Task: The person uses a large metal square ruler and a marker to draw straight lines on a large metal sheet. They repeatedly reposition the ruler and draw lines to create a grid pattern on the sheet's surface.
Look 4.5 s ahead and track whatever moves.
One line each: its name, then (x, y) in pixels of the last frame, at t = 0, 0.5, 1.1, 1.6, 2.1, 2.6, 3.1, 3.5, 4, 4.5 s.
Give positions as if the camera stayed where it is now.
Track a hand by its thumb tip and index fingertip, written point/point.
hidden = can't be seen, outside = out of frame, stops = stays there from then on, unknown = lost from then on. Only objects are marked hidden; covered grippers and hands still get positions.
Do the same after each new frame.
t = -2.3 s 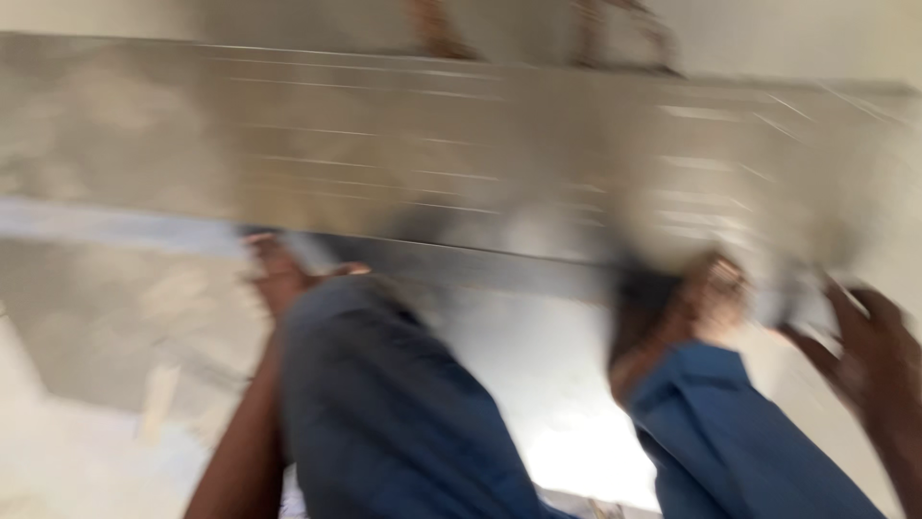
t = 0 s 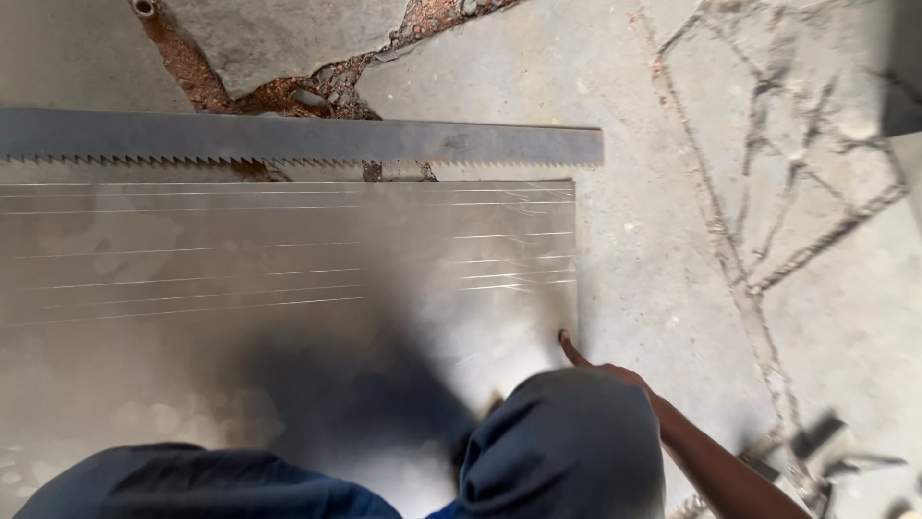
small dark marker stick: hidden hidden hidden (563, 291) (619, 270) (631, 272) (624, 261) (582, 207) (568, 191) (562, 192)
left hand: (142, 469)/(65, 472) (199, 428)/(135, 401) (403, 344)/(427, 286) (397, 335)/(418, 286) (394, 328)/(415, 283) (390, 324)/(411, 284) stops
right hand: (580, 413)/(566, 345) (541, 360)/(537, 333) (501, 305)/(499, 278) (556, 294)/(548, 282) (614, 275)/(611, 264) (626, 274)/(623, 267) (619, 263)/(617, 259) (583, 212)/(582, 208) (570, 196)/(568, 190) (562, 198)/(558, 205)

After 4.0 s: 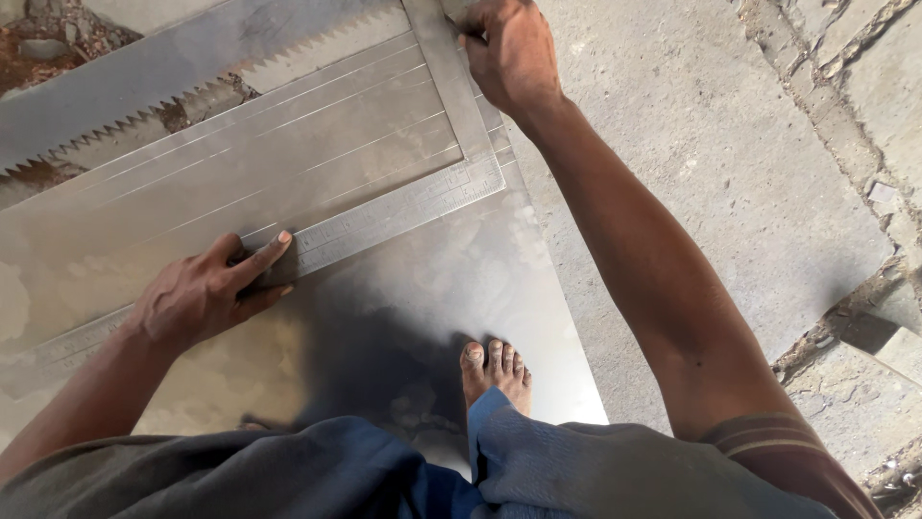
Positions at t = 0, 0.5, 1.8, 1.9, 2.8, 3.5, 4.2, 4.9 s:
L-shaped metal square ruler: (324, 244) (326, 244) (324, 244) (321, 238) (324, 240) (286, 256) (277, 177) (274, 184)
small dark marker stick: (460, 27) (459, 33) (467, 43) hidden hidden hidden (343, 144) (349, 153)
left hand: (281, 296)/(290, 239) (280, 299)/(290, 237) (283, 296)/(292, 236) (279, 295)/(287, 233) (278, 293)/(288, 231) (259, 305)/(251, 241) (67, 295)/(34, 280) (56, 296)/(47, 280)
right hand: (465, 35)/(459, 27) (464, 42)/(462, 56) (476, 60)/(476, 62) (518, 157)/(498, 152) (475, 44)/(478, 74) (377, 240)/(363, 197) (339, 183)/(330, 130) (351, 178)/(331, 138)

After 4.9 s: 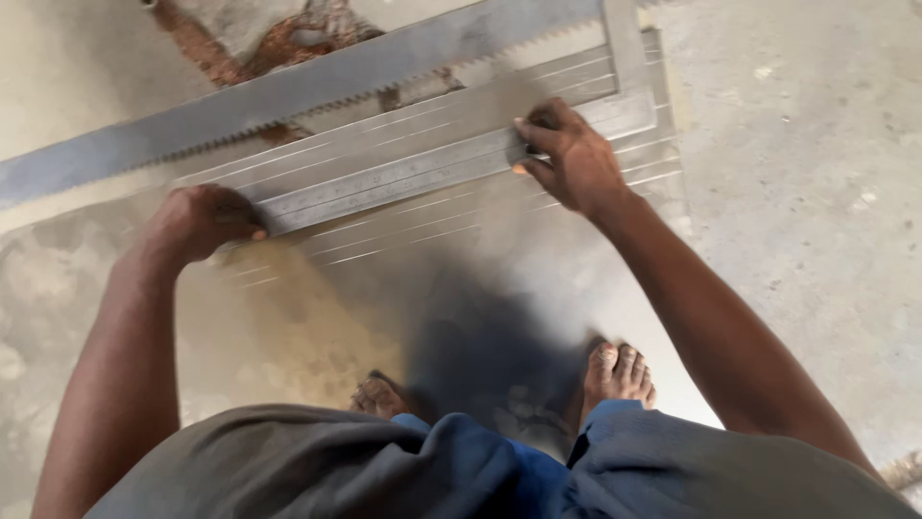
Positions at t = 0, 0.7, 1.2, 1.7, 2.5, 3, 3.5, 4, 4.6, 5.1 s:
L-shaped metal square ruler: (447, 164) (482, 147) (451, 156) (363, 188) (300, 207) (285, 208) (283, 215) (288, 214) (294, 212) (259, 228)
small dark marker stick: (524, 143) (525, 129) (521, 155) (540, 118) (205, 271) (198, 269) (215, 266) (199, 275) (212, 268) (231, 229)
right hand: (519, 166)/(512, 128) (513, 170)/(513, 121) (516, 170)/(515, 118) (532, 135)/(508, 116) (193, 275)/(193, 264) (191, 271)/(189, 266) (210, 270)/(216, 272) (186, 275)/(185, 265) (204, 269)/(207, 266) (218, 230)/(216, 226)

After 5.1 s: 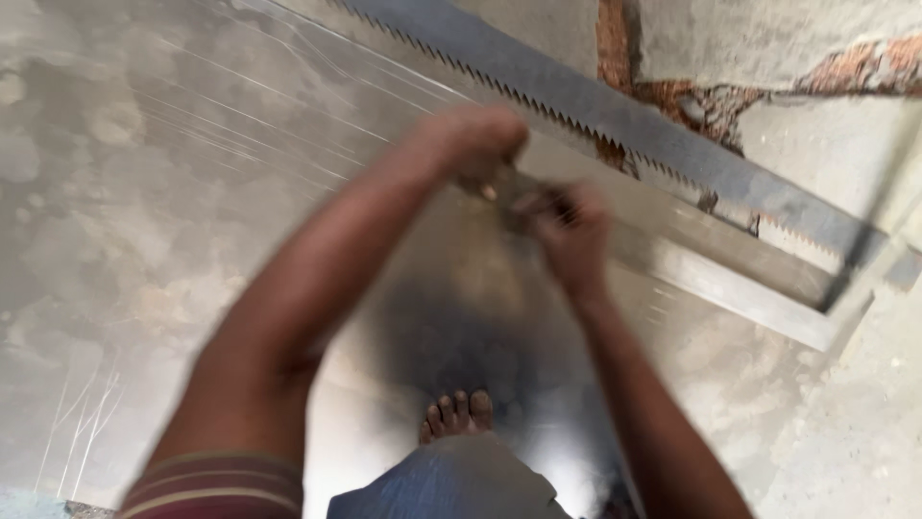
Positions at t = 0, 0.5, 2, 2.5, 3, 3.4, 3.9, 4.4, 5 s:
long toothed saw blade: (562, 87) (537, 92) outside outside stops
L-shaped metal square ruler: (648, 257) (588, 149) (588, 149) (486, 149) (277, 92) (285, 99) (292, 105) (248, 87) (206, 70)
small dark marker stick: (555, 209) hidden hidden hidden (371, 154) (380, 160) (378, 164) (383, 158) (219, 117)
left hand: (486, 188)/(495, 169) (418, 90)/(421, 11) (437, 85)/(435, 25) (339, 123)/(326, 49) (107, 225)/(87, 197) (154, 310)/(148, 275) (135, 216)/(130, 197) outside outside
right hand: (543, 201)/(535, 192) (656, 98)/(681, 66) (645, 98)/(666, 83) (387, 271)/(392, 241) (346, 153)/(415, 120) (346, 156)/(409, 128) (349, 156)/(409, 133) (364, 155)/(389, 138) (209, 117)/(212, 110)

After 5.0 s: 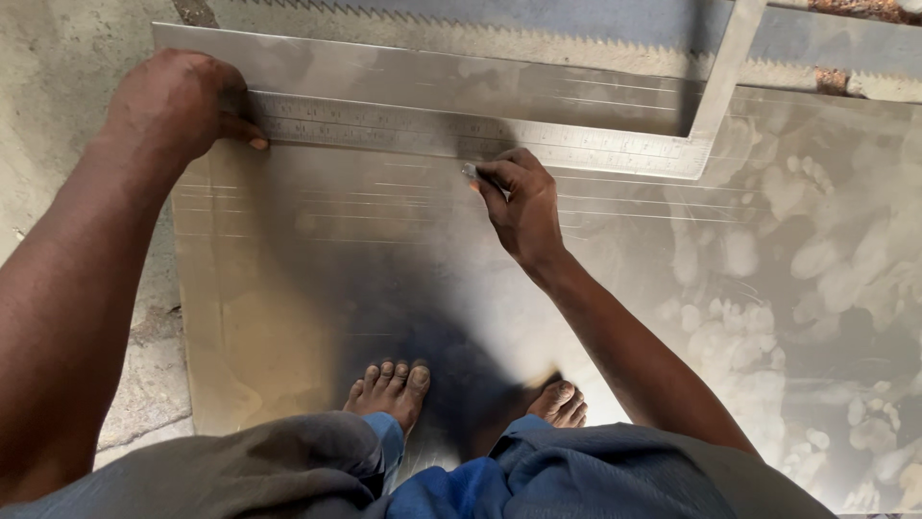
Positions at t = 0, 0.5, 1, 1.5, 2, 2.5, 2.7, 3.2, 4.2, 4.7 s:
L-shaped metal square ruler: (483, 138) (469, 138) (468, 138) (465, 137) (472, 137) (358, 232) (322, 243) (281, 221) (295, 229) (293, 224)
small dark marker stick: (480, 176) (475, 173) (466, 199) (459, 170) (467, 208) (474, 242) (484, 225) (581, 206) (482, 82) (468, 214)
left hand: (252, 138)/(235, 103) (252, 137)/(234, 101) (256, 140)/(237, 101) (257, 137)/(236, 98) (259, 140)/(227, 102) (361, 274)/(365, 208) (299, 285)/(299, 221) (226, 253)/(262, 206) (222, 260)/(268, 212) (218, 252)/(266, 204)
right hand: (472, 178)/(471, 171) (470, 173)/(469, 169) (467, 204)/(461, 203) (455, 171)/(456, 168) (528, 162)/(545, 132) (460, 266)/(472, 221) (464, 256)/(464, 217) (577, 212)/(573, 209) (483, 115)/(489, 66) (489, 243)/(477, 190)

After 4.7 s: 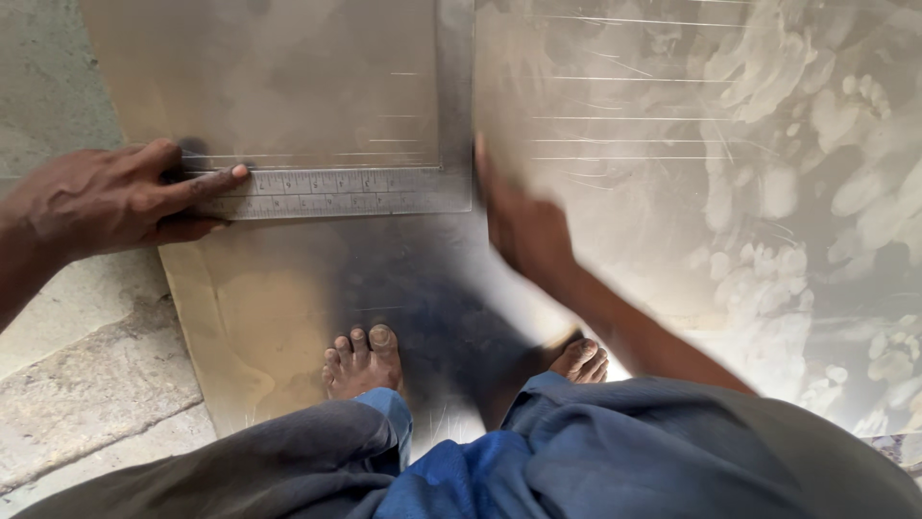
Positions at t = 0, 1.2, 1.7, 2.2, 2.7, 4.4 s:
L-shaped metal square ruler: (281, 195) (274, 191) (259, 195) stops
small dark marker stick: (477, 170) (535, 158) (573, 140) (570, 140) (572, 141) hidden
left hand: (202, 234)/(248, 174) (192, 228)/(231, 175) (178, 235)/(220, 178) stops
right hand: (502, 201)/(486, 143) (528, 189)/(543, 150) (564, 167)/(583, 134) stops

